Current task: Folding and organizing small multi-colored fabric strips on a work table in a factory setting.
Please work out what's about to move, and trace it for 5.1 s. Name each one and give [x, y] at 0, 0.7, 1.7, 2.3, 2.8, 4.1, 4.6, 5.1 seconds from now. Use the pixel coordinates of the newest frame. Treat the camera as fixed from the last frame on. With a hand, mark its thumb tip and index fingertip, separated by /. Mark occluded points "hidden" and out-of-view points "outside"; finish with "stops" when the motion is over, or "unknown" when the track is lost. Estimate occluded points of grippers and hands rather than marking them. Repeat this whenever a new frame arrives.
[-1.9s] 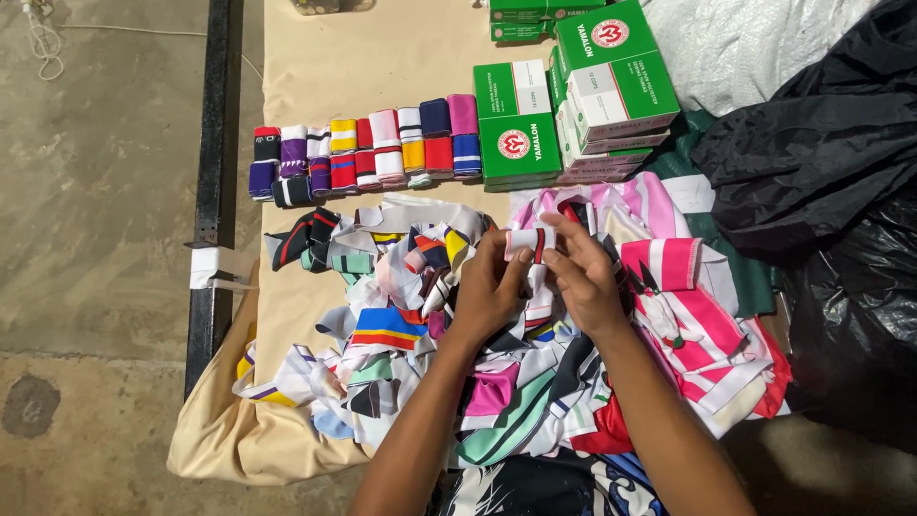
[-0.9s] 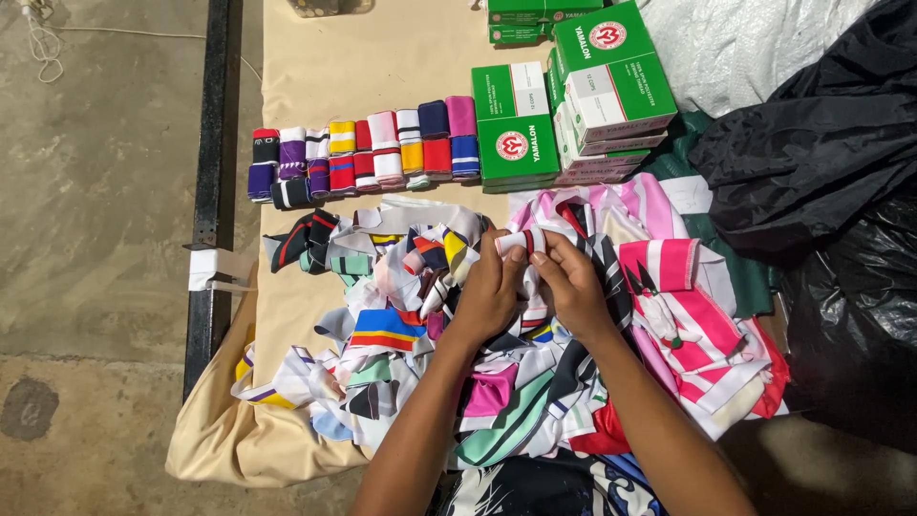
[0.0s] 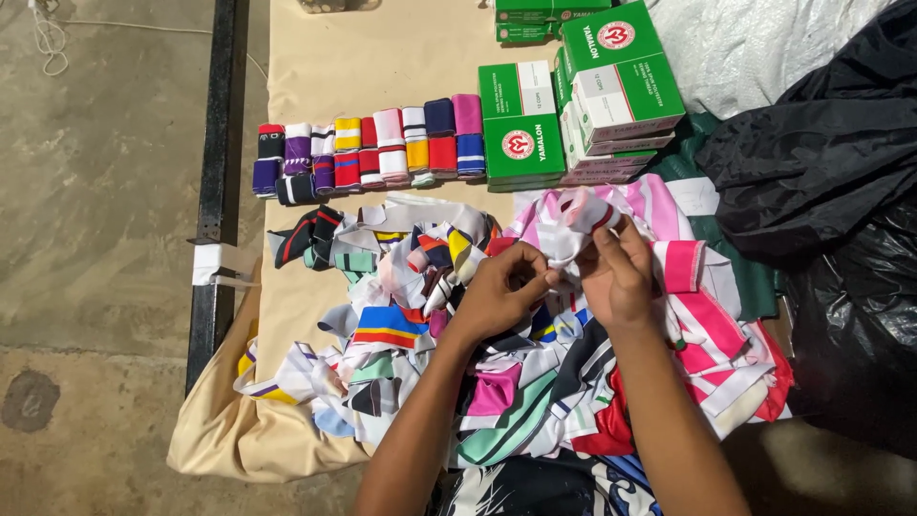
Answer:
white fabric strip with dark red stripes: [580, 222] [586, 222] [538, 253] [538, 238] [533, 238] [537, 249] [535, 240] [511, 238]
left hand: [555, 282]/[549, 276] [577, 307]/[555, 295] [512, 250]/[524, 229] [532, 247]/[527, 235] [531, 245]/[524, 235] [533, 256]/[533, 252] [523, 253]/[522, 238] [501, 248]/[497, 231]
right hand: [602, 233]/[594, 218] [612, 221]/[602, 202] [566, 258]/[553, 243] [553, 254]/[544, 242] [550, 248]/[536, 243] [555, 255]/[550, 239] [537, 256]/[532, 237] [544, 271]/[535, 256]

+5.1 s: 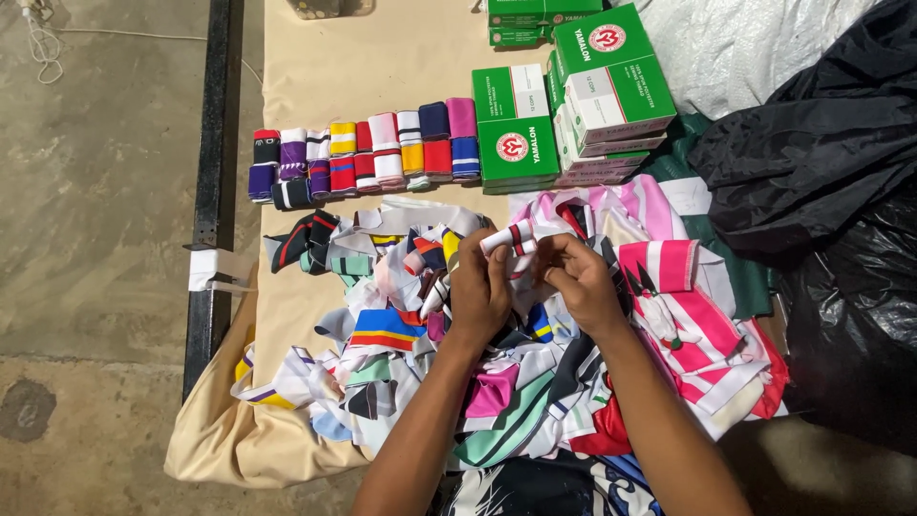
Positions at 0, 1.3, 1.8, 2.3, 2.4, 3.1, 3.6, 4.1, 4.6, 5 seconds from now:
white fabric strip with dark red stripes: [509, 239] [513, 237] [530, 249] [533, 247] [535, 247] [528, 252] [526, 245] [529, 246] [532, 247] [530, 255]
left hand: [498, 250]/[494, 233] [503, 249]/[498, 237] [522, 256]/[517, 245] [533, 261]/[527, 241] [525, 263]/[528, 244] [523, 253]/[526, 225] [520, 254]/[516, 243] [521, 257]/[520, 245] [518, 256]/[518, 240] [513, 261]/[521, 236]
right hand: [542, 273]/[533, 257] [542, 263]/[536, 229] [542, 262]/[533, 253] [545, 260]/[535, 248] [550, 262]/[541, 250] [542, 263]/[537, 244] [539, 256]/[536, 230] [543, 255]/[535, 249] [541, 258]/[537, 243] [548, 260]/[543, 242]

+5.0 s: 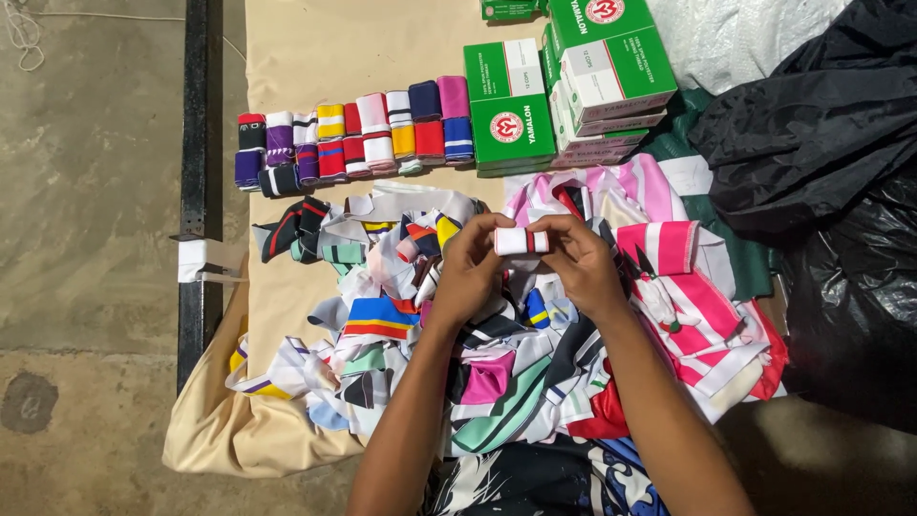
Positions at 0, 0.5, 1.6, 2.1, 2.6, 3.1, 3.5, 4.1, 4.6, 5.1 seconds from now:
white fabric strip with dark red stripes: [521, 241] [518, 237] [518, 240] [521, 236] [524, 235] [528, 233] [473, 188] [431, 138] stops
left hand: [505, 248]/[512, 221] [509, 236]/[511, 225] [509, 241]/[502, 221] [521, 242]/[518, 226] [520, 242]/[519, 229] [523, 249]/[518, 237] [468, 192]/[461, 183] [423, 133]/[411, 127] [422, 130]/[412, 125] [421, 136]/[414, 135]
right hand: [540, 245]/[534, 227] [540, 243]/[533, 210] [543, 253]/[528, 241] [530, 240]/[533, 215] [534, 239]/[531, 223] [535, 246]/[533, 222] [544, 234]/[539, 208] [538, 238]/[533, 213] stops

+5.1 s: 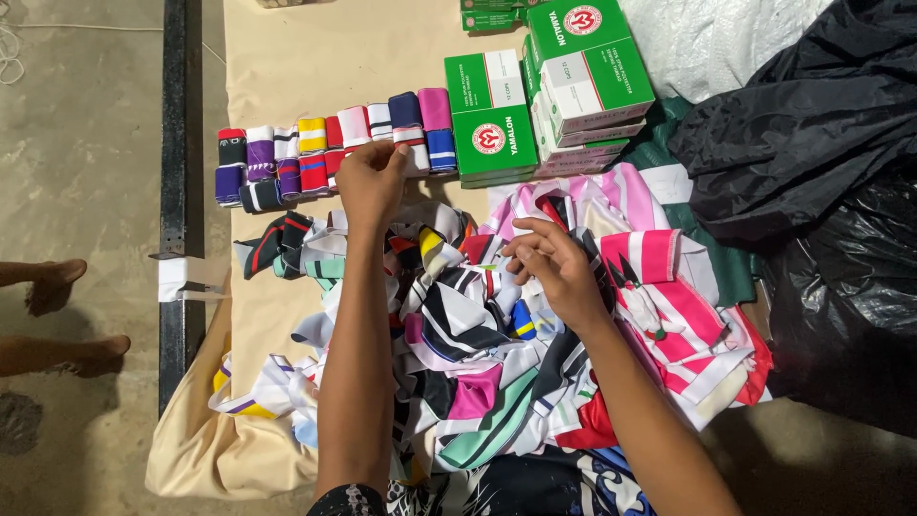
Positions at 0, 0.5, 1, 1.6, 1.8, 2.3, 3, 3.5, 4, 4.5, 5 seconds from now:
left hand: [405, 147]/[399, 145] [394, 149]/[383, 132] [426, 188]/[410, 133] [425, 174]/[421, 131] [426, 171]/[422, 130] [452, 169]/[425, 127] [424, 176]/[416, 134] [430, 177]/[433, 154] [459, 209]/[462, 190] [485, 235]/[489, 230] [477, 235]/[479, 233]
right hand: [522, 249]/[515, 224] [522, 251]/[515, 225] [518, 252]/[513, 227] [518, 252]/[510, 228] [517, 252]/[510, 229] [517, 252]/[509, 228] [515, 251]/[508, 229] [516, 251]/[507, 231] [533, 239]/[523, 231] [512, 263]/[500, 249] [534, 229]/[530, 222]

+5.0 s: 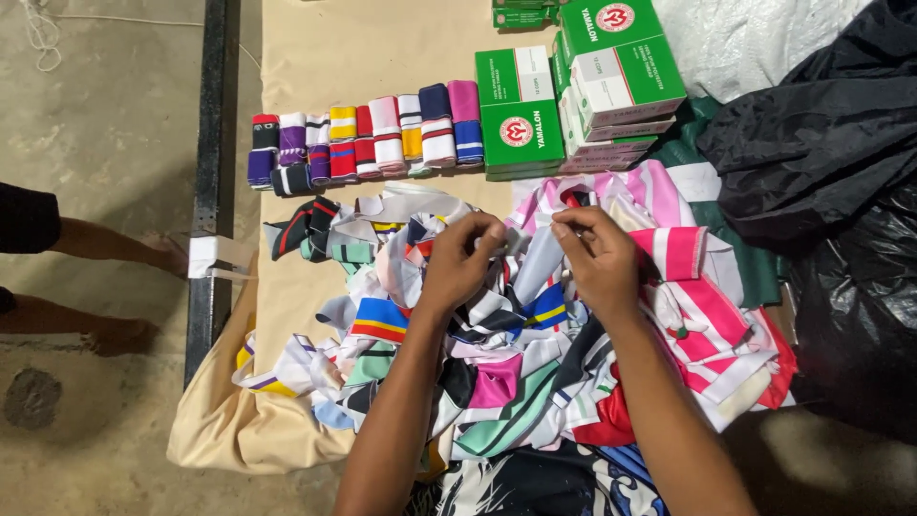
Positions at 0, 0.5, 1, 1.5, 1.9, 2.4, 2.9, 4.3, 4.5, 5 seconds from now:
bunch of multicolored fabric strips: [451, 314] [456, 313] [463, 315] [480, 294] [498, 255] [493, 273] [517, 270] [510, 300] stops
light gray fabric strip: hidden hidden hidden hidden hidden hidden hidden [542, 272] [510, 229] [517, 234]
left hand: [502, 228]/[504, 227] [513, 317]/[503, 252] [500, 311]/[499, 263] [454, 322]/[460, 256] [458, 249]/[444, 215] [448, 340]/[412, 270] [484, 352]/[496, 280] [541, 249]/[507, 187] [523, 217]/[508, 193] [495, 228]/[490, 240]
right hand: [560, 224]/[556, 217] [508, 304]/[507, 253] [497, 366]/[494, 346] [534, 272]/[534, 238] [553, 323]/[559, 248] [476, 365]/[476, 363] [561, 299]/[544, 268] [580, 278]/[558, 211] [531, 242]/[522, 227] [548, 228]/[542, 224]

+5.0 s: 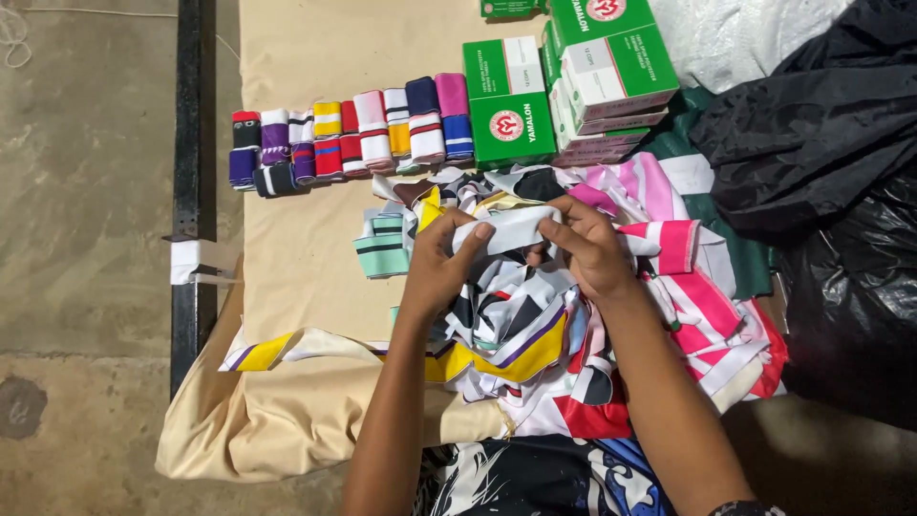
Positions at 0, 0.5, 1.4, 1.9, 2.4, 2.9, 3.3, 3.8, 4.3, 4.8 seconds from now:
light gray fabric strip: [509, 229] [511, 241] [564, 272] [556, 223] [533, 228] [515, 216] [504, 218] [504, 225] [509, 229] [510, 231]
left hand: [487, 224]/[481, 236] [465, 249]/[446, 272] [549, 348]/[566, 237] [536, 242]/[545, 262] [518, 239]/[510, 226] [521, 240]/[512, 222] [513, 234]/[513, 225] [505, 243]/[506, 222] [507, 244]/[509, 221] [512, 238]/[513, 219]
right hand: [540, 222]/[534, 218] [575, 220]/[567, 216] [588, 195]/[579, 200] [587, 213]/[583, 163] [546, 230]/[535, 204] [530, 222]/[536, 188] [520, 234]/[516, 217] [520, 237]/[516, 221] [526, 240]/[517, 234] [521, 232]/[518, 223]

